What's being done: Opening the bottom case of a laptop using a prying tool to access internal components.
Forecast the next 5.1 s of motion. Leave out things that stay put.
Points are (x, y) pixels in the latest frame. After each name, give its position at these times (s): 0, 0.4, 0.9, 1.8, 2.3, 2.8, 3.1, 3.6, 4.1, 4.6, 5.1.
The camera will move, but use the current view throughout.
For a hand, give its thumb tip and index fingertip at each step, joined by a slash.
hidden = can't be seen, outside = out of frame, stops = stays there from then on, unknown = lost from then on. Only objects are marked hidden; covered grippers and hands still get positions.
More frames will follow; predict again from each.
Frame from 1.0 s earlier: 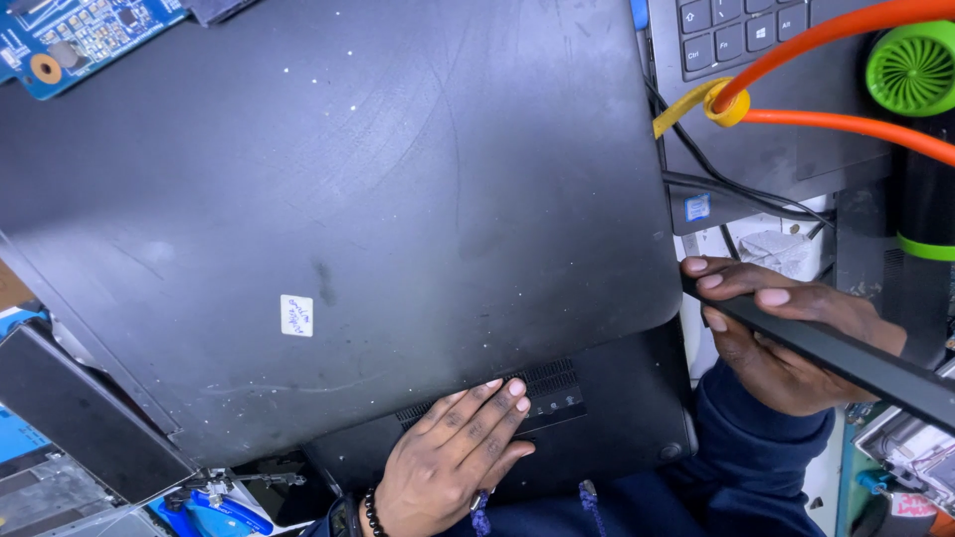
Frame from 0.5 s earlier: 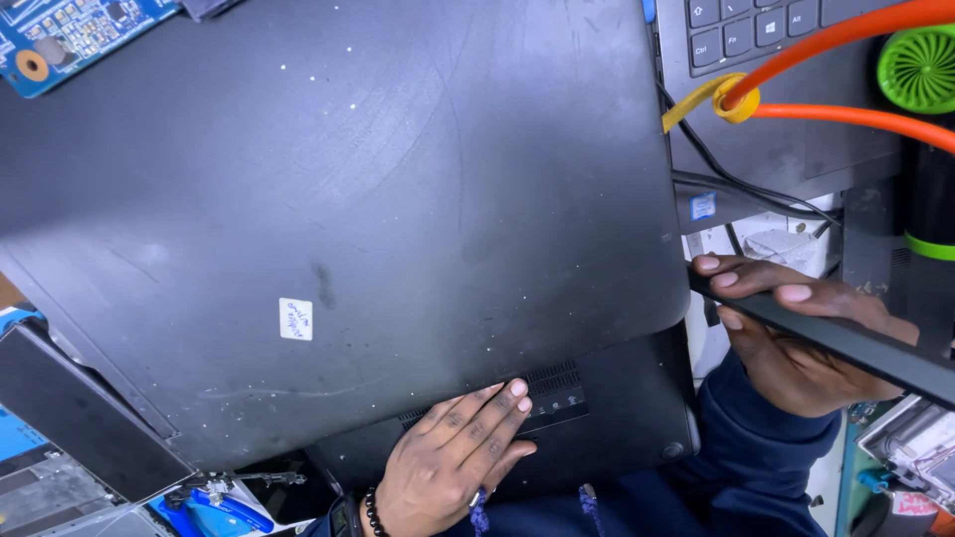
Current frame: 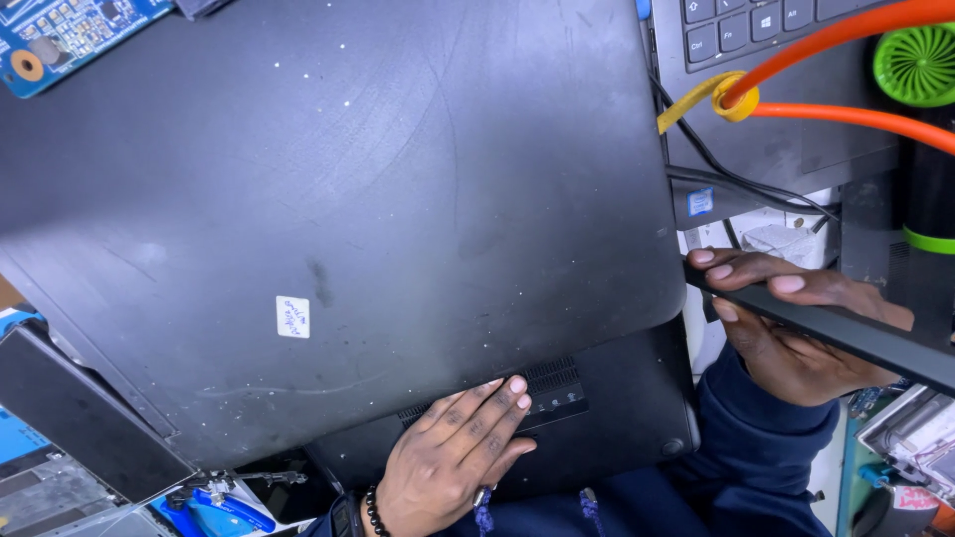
dark gray electric screwdriver: (825, 327) (826, 328) (826, 324) (832, 312) (853, 297) (854, 324) (864, 303) (879, 278) (886, 271) (917, 279) (912, 282)
left hand: (535, 440)/(527, 400) (536, 441)/(526, 399) (535, 441)/(528, 399) (536, 442)/(529, 398) (543, 443)/(539, 384) (544, 415)/(529, 337) (544, 415)/(530, 337) (569, 373)/(524, 325) (632, 343)/(604, 298) (646, 333)/(617, 272) (666, 309)/(602, 307)
right hand: (719, 312)/(772, 284) (715, 310)/(771, 284) (713, 309)/(771, 284) (711, 294)/(764, 269) (755, 288)/(741, 272) (752, 286)/(710, 276) (792, 297)/(842, 271) (823, 267)/(894, 253) (829, 268)/(902, 246) (840, 271)/(916, 248) (828, 266)/(903, 248)

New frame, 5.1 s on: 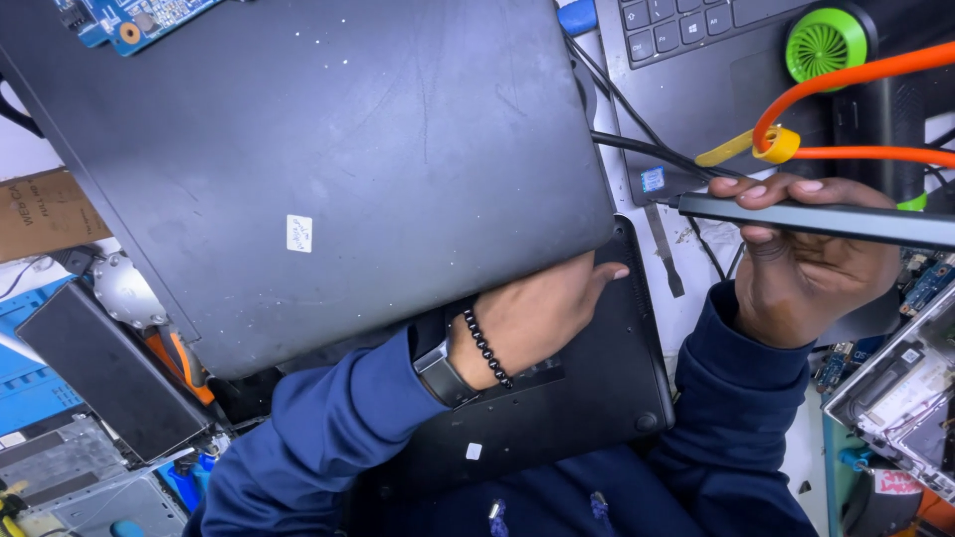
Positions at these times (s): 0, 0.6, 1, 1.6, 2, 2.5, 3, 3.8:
dark gray electric screwdriver: (813, 219) (813, 219) (815, 222) (793, 246) (780, 239) (781, 254) (778, 283) (773, 266)
left hand: (627, 269)/(571, 269) (632, 260)/(604, 241) (634, 254)/(606, 263) (631, 288)/(593, 227) (630, 286)/(580, 244) (629, 286)/(579, 243) (630, 285)/(581, 247) (630, 277)/(587, 246)
right hand: (748, 213)/(804, 191) (744, 217)/(798, 193) (741, 216)/(794, 197) (691, 248)/(724, 206) (678, 245)/(700, 204) (669, 261)/(677, 234) (772, 272)/(674, 252) (712, 271)/(754, 229)

